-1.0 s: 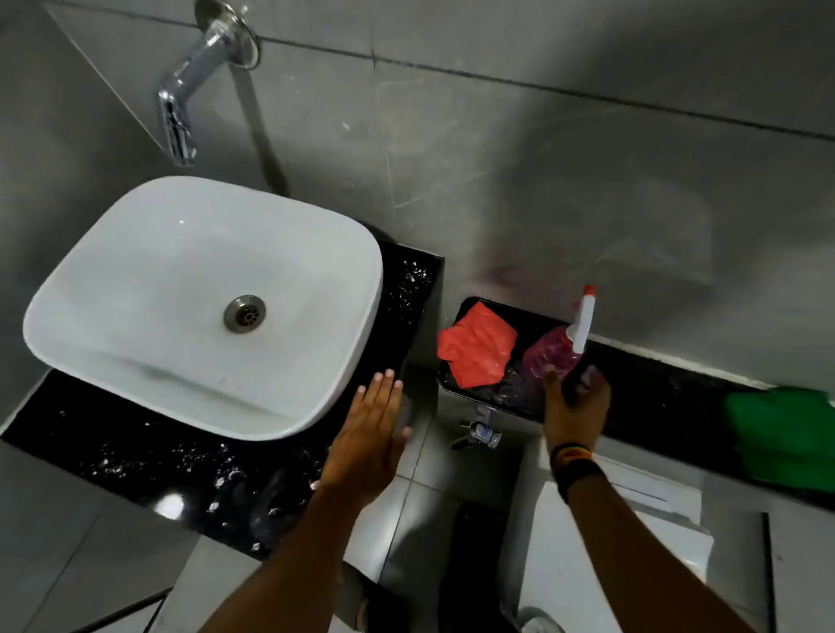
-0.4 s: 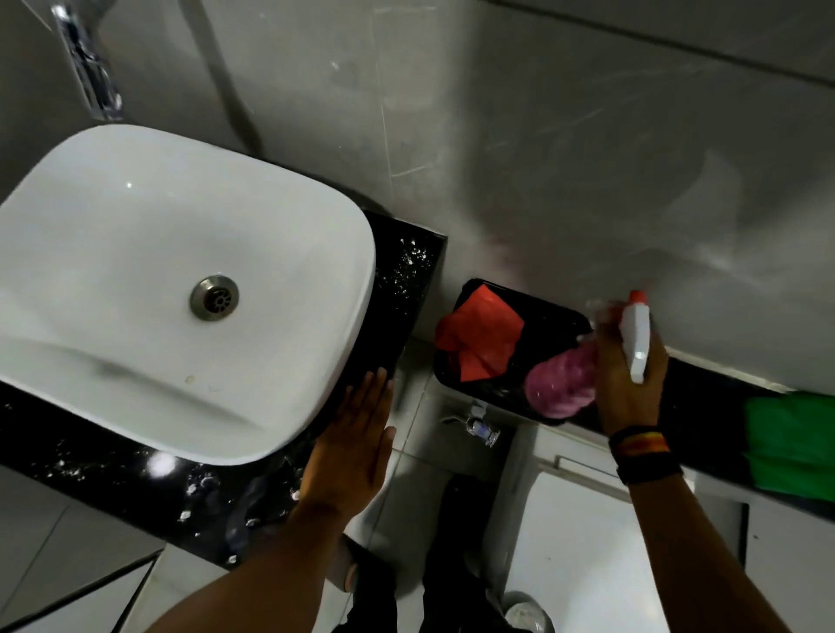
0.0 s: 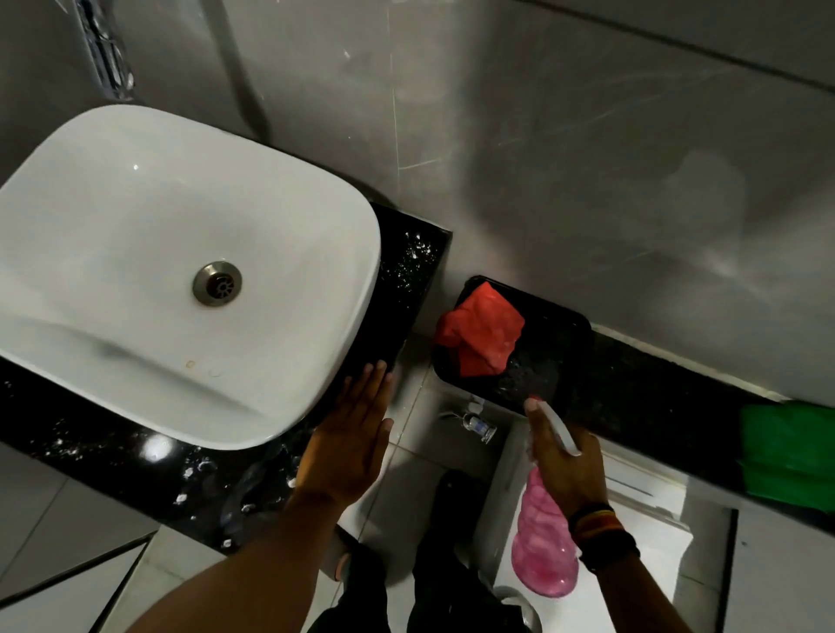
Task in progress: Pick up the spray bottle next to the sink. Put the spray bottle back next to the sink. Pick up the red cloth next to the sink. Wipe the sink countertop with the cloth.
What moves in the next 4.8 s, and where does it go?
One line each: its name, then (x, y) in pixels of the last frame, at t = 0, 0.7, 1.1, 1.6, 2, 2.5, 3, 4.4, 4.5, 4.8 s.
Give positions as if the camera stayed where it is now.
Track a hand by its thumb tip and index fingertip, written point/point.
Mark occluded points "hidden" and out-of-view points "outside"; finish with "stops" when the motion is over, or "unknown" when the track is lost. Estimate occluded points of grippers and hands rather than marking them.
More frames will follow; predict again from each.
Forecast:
pink spray bottle: (545, 516) (538, 530) (545, 537) (551, 467) (569, 341) stops
red cloth: (481, 329) (481, 329) (481, 329) (481, 329) (481, 329) (481, 329) (474, 325) (401, 312) (386, 338) (322, 456)
left hand: (386, 418)/(385, 373) (386, 420)/(383, 376) (387, 420)/(383, 376) (387, 418)/(384, 374) (385, 420)/(383, 375) (386, 417)/(384, 372) (386, 417)/(384, 373) (352, 455)/(347, 408) (329, 479)/(324, 429) (271, 519)/(264, 465)
right hand: (536, 404)/(525, 438) (537, 418)/(524, 445) (542, 424)/(531, 459) (577, 378)/(560, 380) (583, 298)/(603, 291) (499, 361)/(506, 364) (480, 318)/(486, 315) (371, 347)/(368, 318) (365, 376)/(361, 346) (291, 504)/(287, 458)

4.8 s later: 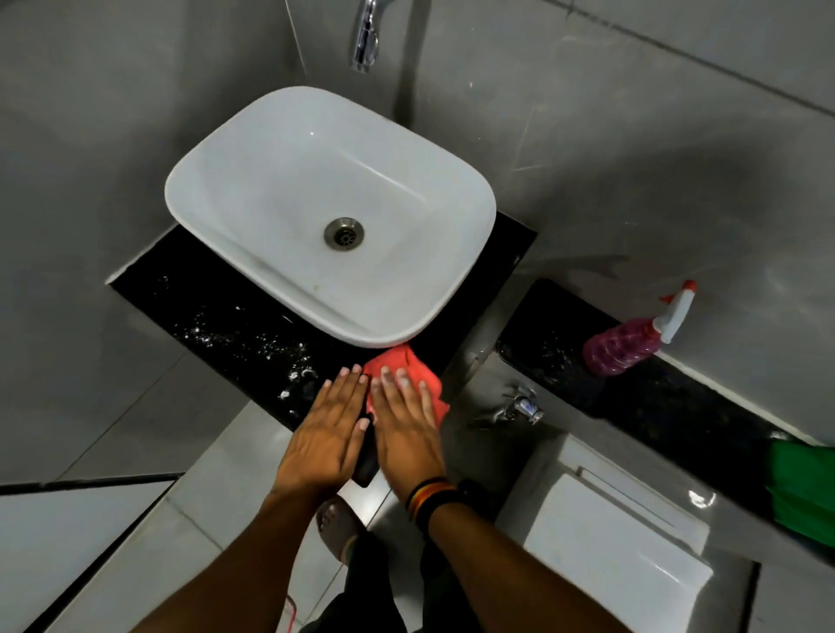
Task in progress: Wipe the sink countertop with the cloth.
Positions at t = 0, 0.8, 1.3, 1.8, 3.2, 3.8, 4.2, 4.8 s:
red cloth: (406, 384) (349, 412) (344, 405) (235, 326) (319, 416) (364, 437) (392, 421) (491, 282)
left hand: (363, 419)/(360, 379) (277, 421)/(274, 376) (355, 414)/(372, 378) (249, 316)/(260, 298) (333, 403)/(299, 377) (307, 446)/(303, 400) (353, 418)/(356, 374) (413, 407)/(422, 368)
right hand: (377, 414)/(377, 379) (337, 398)/(367, 366) (394, 387)/(416, 357) (388, 378)/(418, 365) (403, 394)/(421, 365) (322, 445)/(355, 392) (368, 430)/(373, 389) (478, 274)/(485, 246)

